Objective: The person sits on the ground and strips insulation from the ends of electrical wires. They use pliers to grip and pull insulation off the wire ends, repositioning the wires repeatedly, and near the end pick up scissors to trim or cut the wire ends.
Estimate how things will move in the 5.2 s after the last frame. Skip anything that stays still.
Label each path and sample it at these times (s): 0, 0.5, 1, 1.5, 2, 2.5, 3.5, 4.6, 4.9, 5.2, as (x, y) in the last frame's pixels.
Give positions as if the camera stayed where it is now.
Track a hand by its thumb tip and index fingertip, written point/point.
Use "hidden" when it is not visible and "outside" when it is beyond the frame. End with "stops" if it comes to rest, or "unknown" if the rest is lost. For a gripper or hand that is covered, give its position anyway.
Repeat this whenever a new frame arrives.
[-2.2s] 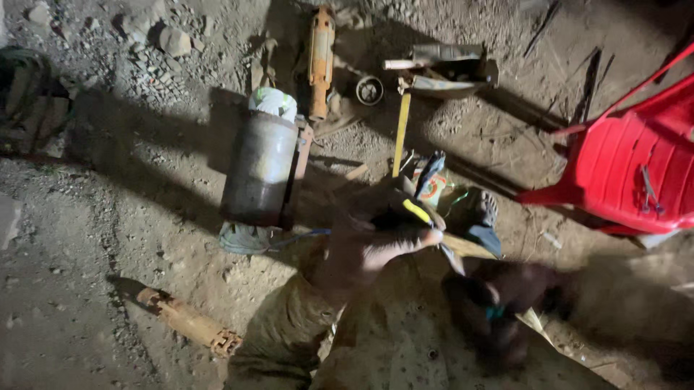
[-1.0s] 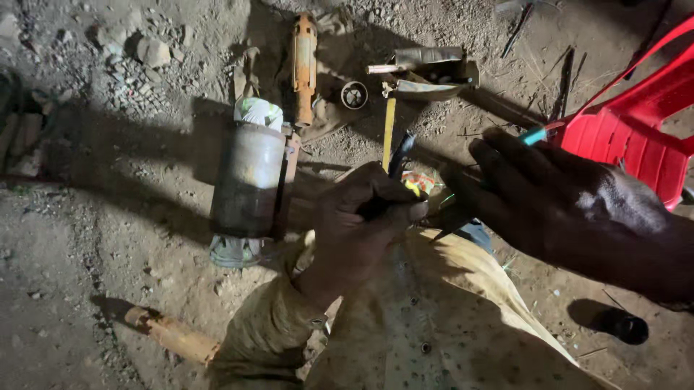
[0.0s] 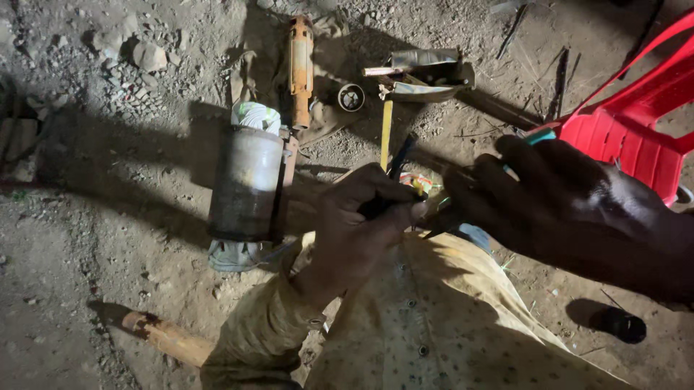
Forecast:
teal-handled needle-nose pliers: (477, 193) (476, 222) (480, 239) (481, 229) (437, 265) (427, 271) (444, 229) (413, 261) (421, 257) (427, 253)
bundle of yellow, blue and black wires: (412, 191) (411, 200) (391, 185) (426, 222) (373, 192) (365, 197) (374, 184) (335, 205) (333, 203) (331, 174)
left hand: (419, 208)/(408, 203) (426, 223)/(418, 211) (401, 206)/(398, 202) (429, 241)/(423, 230) (386, 207)/(380, 203) (382, 203)/(376, 200) (396, 193)/(392, 194) (362, 196)/(350, 193) (363, 192)/(353, 190) (366, 179)/(356, 179)
right hand: (514, 204)/(464, 170) (478, 248)/(449, 224) (487, 261)/(456, 226) (499, 247)/(457, 239) (422, 285)/(409, 272) (424, 290)/(400, 292) (459, 242)/(456, 222) (430, 275)/(407, 286) (446, 269)/(428, 289) (441, 259)/(427, 278)

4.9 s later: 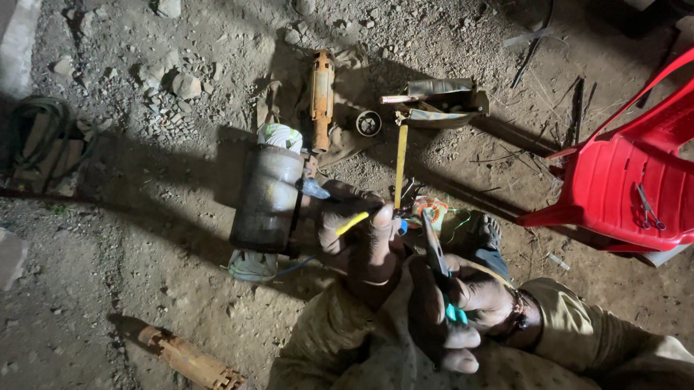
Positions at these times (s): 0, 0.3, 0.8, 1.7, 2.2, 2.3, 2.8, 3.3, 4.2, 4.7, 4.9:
teal-handled needle-nose pliers: (442, 280) (449, 275) (451, 278) (458, 272) (514, 221) (536, 216) (480, 281) (594, 190) (536, 275) (558, 207) (580, 180)
bundle of yellow, blue and black wires: (352, 221) (352, 193) (349, 189) (342, 202) (357, 177) (372, 163) (372, 156) (411, 116) (393, 106) (416, 153) (422, 173)
left hand: (383, 211)/(373, 209) (386, 198)/(376, 198) (378, 187)/(366, 182) (382, 201)/(374, 197) (401, 179)/(386, 179) (400, 177)/(385, 175) (422, 167)/(402, 165) (459, 135)/(443, 140) (442, 128)/(422, 109) (455, 162)/(436, 149) (457, 180)/(437, 164)
right hand: (469, 293)/(450, 315) (463, 282)/(449, 302) (459, 302)/(436, 294) (481, 290)/(453, 310) (482, 289)/(468, 242) (506, 273)/(482, 222) (504, 314)/(459, 311) (561, 270)/(561, 220) (595, 208)/(576, 227) (563, 255)/(537, 181) (563, 231)/(572, 134)

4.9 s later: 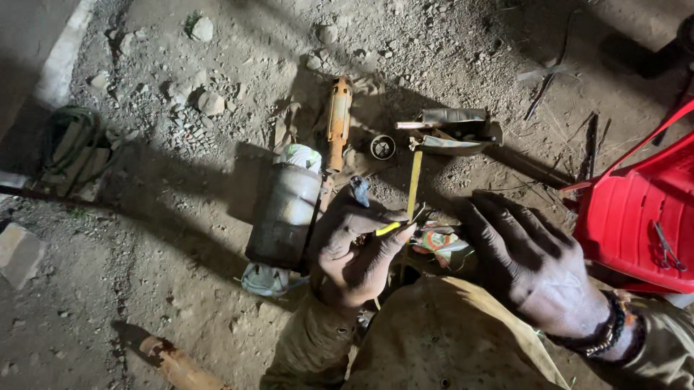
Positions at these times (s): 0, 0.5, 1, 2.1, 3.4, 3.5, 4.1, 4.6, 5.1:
teal-handled needle-nose pliers: (483, 236) (466, 323) (468, 319) (448, 319) (445, 312) (447, 310) (482, 253) (455, 316) (448, 318)
bundle of yellow, blue and black wires: (386, 226) (372, 253) (381, 260) (376, 252) (370, 253) (374, 251) (386, 230) (367, 241) (371, 235)
left hand: (408, 232)/(394, 222) (404, 255)/(391, 245) (404, 266)/(391, 258) (393, 270)/(383, 261) (392, 271)/(381, 261) (396, 268)/(386, 259) (402, 250)/(391, 248) (385, 257)/(377, 245) (395, 255)/(387, 250)
right hand: (478, 267)/(473, 210) (475, 353)/(448, 335) (478, 336)/(455, 306) (459, 337)/(439, 336) (462, 333)/(443, 343) (465, 329)/(447, 347) (488, 292)/(476, 270) (463, 346)/(443, 336) (466, 341)/(448, 356)

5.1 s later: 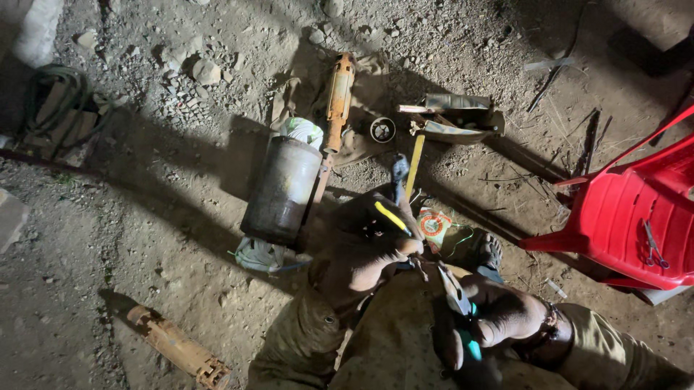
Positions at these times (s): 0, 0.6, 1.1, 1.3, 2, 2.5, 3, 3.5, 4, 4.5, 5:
teal-handled needle-nose pliers: (465, 312) (473, 314) (460, 296) (457, 294) (444, 286) (491, 202) (479, 271) (540, 210) (540, 195) (576, 266) (676, 208)
bundle of yellow, blue and black wires: (393, 218) (379, 217) (387, 221) (399, 212) (374, 191) (376, 147) (378, 165) (399, 148) (471, 198) (443, 249) (349, 212)
left hand: (418, 242)/(410, 235) (398, 228)/(389, 220) (410, 237)/(404, 229) (411, 226)/(404, 221) (398, 209)/(391, 204) (400, 155)/(385, 151) (407, 178)/(393, 167) (421, 170)/(414, 168) (464, 230)/(465, 224) (429, 319)/(443, 263) (376, 247)/(375, 174)
right hand: (487, 340)/(460, 352) (478, 338)/(452, 311) (473, 328)/(440, 320) (490, 297)/(470, 248) (453, 311)/(428, 313) (487, 245)/(478, 197) (498, 290)/(457, 303) (550, 241)/(529, 204) (576, 219)/(547, 170) (626, 260)/(616, 219) unknown

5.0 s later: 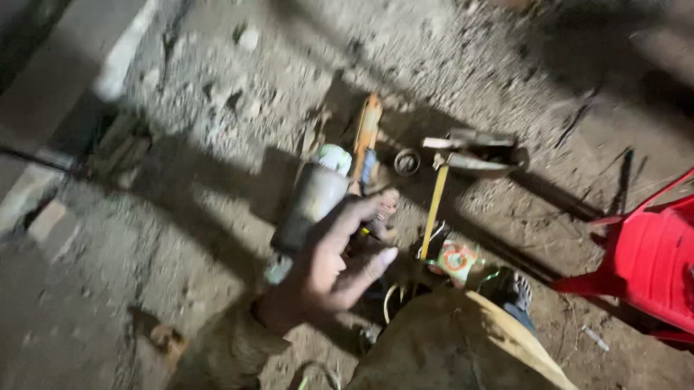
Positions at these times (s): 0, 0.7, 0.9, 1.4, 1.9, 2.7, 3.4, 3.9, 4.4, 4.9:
teal-handled needle-nose pliers: (665, 242) outside outside (549, 240) (525, 226) (532, 229) (495, 274) (532, 231) (546, 296) (553, 298)
bundle of yellow, blue and black wires: (369, 225) (413, 239) (426, 244) (459, 254) (452, 267) (450, 274) (441, 256) (469, 238) (478, 251) (485, 250)
left hand: (389, 254)/(390, 197) (378, 244)/(371, 209) (394, 233)/(382, 197) (471, 281)/(470, 212) (471, 306)/(455, 226) (458, 289)/(448, 282) (433, 274)/(434, 267) (478, 267)/(478, 252) (484, 265)/(483, 255) (495, 264)/(494, 253)

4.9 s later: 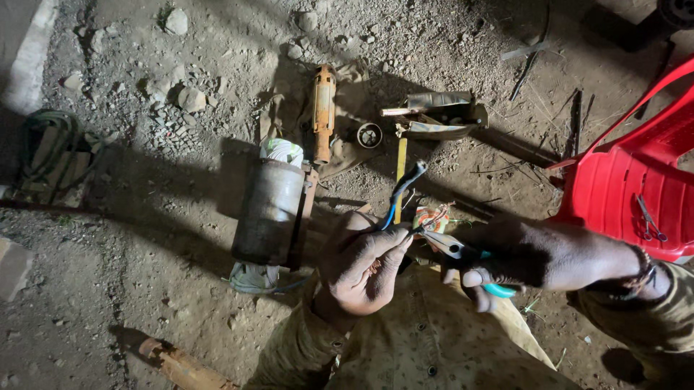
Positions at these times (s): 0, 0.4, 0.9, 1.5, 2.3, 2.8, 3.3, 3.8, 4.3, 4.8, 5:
teal-handled needle-nose pliers: (464, 253) (459, 243) (438, 248) (429, 261) (438, 274) (443, 279) (451, 255) (428, 278) (433, 279) (434, 288) (436, 285)
bundle of yellow, blue and black wires: (395, 225) (393, 221) (389, 220) (380, 224) (381, 218) (378, 226) (377, 228) (395, 225) (399, 225) (401, 223) (405, 221)
left hand: (406, 236)/(399, 228) (403, 238)/(401, 226) (390, 221)/(396, 221) (380, 224)/(381, 213) (376, 216)/(385, 202) (369, 215)/(380, 206) (367, 213)/(376, 206) (382, 223)/(393, 216) (388, 225)/(399, 219) (407, 236)/(409, 211) (402, 240)/(398, 217)
right hand: (469, 274)/(458, 265) (496, 281)/(474, 226) (494, 262)/(465, 234) (452, 289)/(428, 252) (437, 298)/(406, 273) (444, 305)/(419, 291) (451, 285)/(433, 263) (429, 293)/(404, 293) (440, 292)/(427, 309) (441, 293)/(432, 311) (436, 276)/(421, 288)

